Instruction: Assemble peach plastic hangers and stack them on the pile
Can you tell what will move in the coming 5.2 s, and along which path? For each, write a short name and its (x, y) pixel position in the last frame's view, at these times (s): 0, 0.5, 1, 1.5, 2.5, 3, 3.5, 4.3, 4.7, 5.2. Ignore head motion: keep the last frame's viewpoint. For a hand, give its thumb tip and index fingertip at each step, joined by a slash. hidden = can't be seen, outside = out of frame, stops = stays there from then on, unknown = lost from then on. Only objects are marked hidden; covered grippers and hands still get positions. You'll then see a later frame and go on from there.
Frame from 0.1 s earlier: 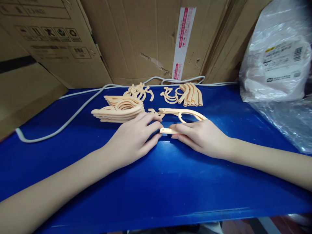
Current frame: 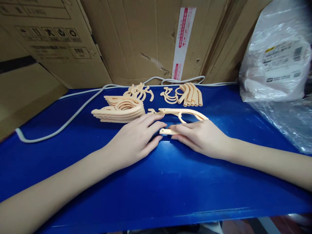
peach folding hanger body: (196, 114) (204, 106) (203, 106) (201, 107) (202, 107) (199, 107) (198, 105) (201, 106) (200, 108) (198, 111)
small peach hook piece: (156, 116) (155, 115) (160, 127) (167, 136) (166, 133) (166, 131) (154, 125) (157, 134) (159, 136) (159, 141)
left hand: (161, 135)/(165, 128) (162, 135)/(162, 124) (162, 136)/(163, 129) (160, 138)/(155, 131) (159, 140)/(164, 136) (153, 137)/(164, 131) (159, 129)/(156, 127) (165, 142)/(151, 142) (163, 141)/(151, 141) (162, 138)/(151, 141)
right hand: (174, 137)/(171, 133) (178, 128)/(171, 119) (178, 128)/(170, 120) (177, 128)/(168, 120) (176, 128)/(169, 120) (177, 131)/(169, 123) (177, 132)/(168, 125) (177, 138)/(165, 128) (177, 140)/(169, 131) (176, 142)/(168, 135)

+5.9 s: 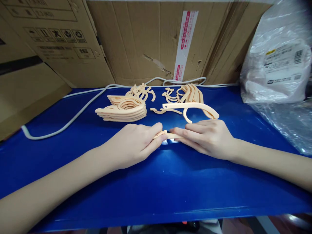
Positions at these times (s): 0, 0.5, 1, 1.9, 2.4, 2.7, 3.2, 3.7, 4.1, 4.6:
peach folding hanger body: (203, 107) (200, 109) (199, 110) (197, 114) stops
small peach hook piece: (160, 134) (160, 136) (162, 136) (162, 139) (162, 139) (162, 140) (162, 140) (159, 142) stops
left hand: (165, 135)/(154, 142) (166, 142)/(153, 140) stops
right hand: (178, 139)/(174, 131) (177, 139)/(172, 132) (177, 140)/(171, 134) (178, 142)/(169, 136) stops

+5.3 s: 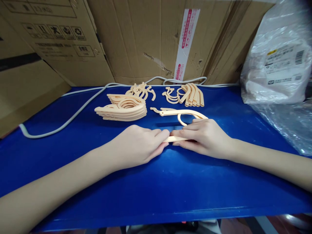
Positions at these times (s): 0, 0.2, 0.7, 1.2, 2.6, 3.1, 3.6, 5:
peach folding hanger body: (197, 114) (193, 112) (186, 128) (190, 135) (187, 132) (185, 126) (184, 124) (183, 125)
small peach hook piece: hidden hidden hidden (156, 147) (167, 129) (170, 124) (170, 122) hidden
left hand: (166, 143)/(158, 146) (164, 142)/(157, 145) (161, 136)/(152, 139) (153, 147)/(158, 148) (158, 137)/(174, 138) (157, 136)/(171, 135) (164, 138)/(165, 137) (163, 138)/(162, 139)
right hand: (177, 143)/(170, 137) (177, 144)/(178, 138) (187, 118)/(183, 119) (183, 115)/(178, 120) (187, 112)/(181, 113) (186, 111)/(185, 114) (185, 113)/(183, 113) (184, 115)/(182, 115)

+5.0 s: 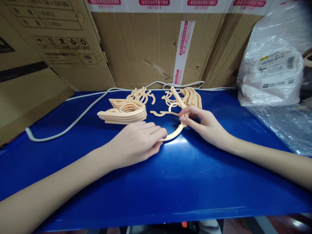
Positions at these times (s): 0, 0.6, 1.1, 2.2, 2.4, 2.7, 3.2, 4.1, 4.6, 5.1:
peach folding hanger body: (180, 128) (181, 132) (177, 146) (168, 141) (167, 142) (160, 148) (167, 149) (161, 148) (156, 146) (156, 148)
small peach hook piece: hidden hidden (159, 125) (166, 121) (166, 121) (165, 121) (165, 120) (165, 122) (163, 120) (160, 119)
small peach hook piece: (166, 113) (166, 113) (166, 113) (166, 113) (166, 113) (166, 113) (170, 110) (180, 115) (180, 115) (184, 116)
left hand: (161, 140)/(161, 142) (161, 135)/(155, 139) (161, 136)/(150, 140) (163, 137)/(163, 132) (162, 135)/(160, 131) (161, 133)/(156, 132) (167, 140)/(168, 132) (161, 139)/(165, 135) (153, 137)/(162, 133) (152, 138)/(159, 132)
right hand: (181, 118)/(179, 118) (179, 123)/(176, 125) (176, 139)/(179, 140) (177, 129)/(175, 130) (177, 132)/(178, 136) (183, 128)/(183, 134) (183, 117)/(182, 117) (187, 115)/(186, 112) (183, 118)/(185, 116) (182, 120)/(188, 120)

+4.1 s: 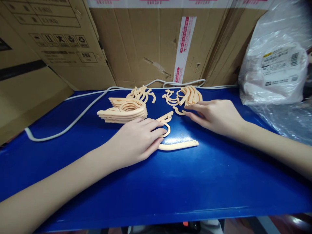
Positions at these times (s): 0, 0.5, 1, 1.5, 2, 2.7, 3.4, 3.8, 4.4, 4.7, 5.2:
peach folding hanger body: (163, 147) (158, 145) (157, 147) (162, 145) (171, 144) (170, 143) (166, 131) (170, 131) (170, 132) stops
small peach hook piece: (181, 113) (182, 114) (186, 115) (186, 117) (187, 116) (182, 119) (183, 121) (188, 122) (187, 124) (186, 126) (188, 127)
left hand: (163, 138)/(166, 134) (155, 136)/(164, 131) (153, 137)/(161, 131) (174, 157)/(175, 132) (171, 151)/(170, 144) (170, 148)/(167, 147) (168, 136)/(164, 139) (168, 136)/(168, 136) (167, 137)/(172, 131) (167, 137)/(172, 132) (167, 139)/(171, 134)
right hand: (189, 113)/(188, 110) (185, 117)/(187, 115) (184, 118)/(190, 118) (186, 118)/(188, 120) (187, 119)/(188, 120) (185, 121)/(187, 124) (185, 121)/(188, 129) (181, 128)/(183, 130) (183, 131)/(186, 131) stops

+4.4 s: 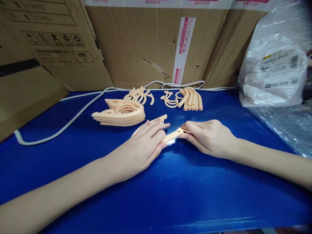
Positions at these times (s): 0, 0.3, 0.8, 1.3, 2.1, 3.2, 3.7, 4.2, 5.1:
peach folding hanger body: (168, 138) (168, 138) (169, 140) (169, 140) (170, 149) (173, 149) (159, 157) (159, 157) (173, 155)
small peach hook piece: (186, 131) (185, 132) (187, 134) (189, 136) (195, 144) (190, 141) (187, 140) (175, 151) (181, 123)
left hand: (165, 143)/(170, 136) (164, 143)/(170, 137) (165, 146)/(169, 140) (166, 146)/(168, 143) (165, 146)/(167, 145) (169, 148)/(173, 130) (175, 170)/(171, 125) (174, 173)/(169, 126) (162, 151)/(172, 130)
right hand: (181, 137)/(185, 136) (181, 136)/(187, 136) (180, 138)/(187, 136) (180, 140)/(183, 136) (185, 154)/(191, 147) unknown

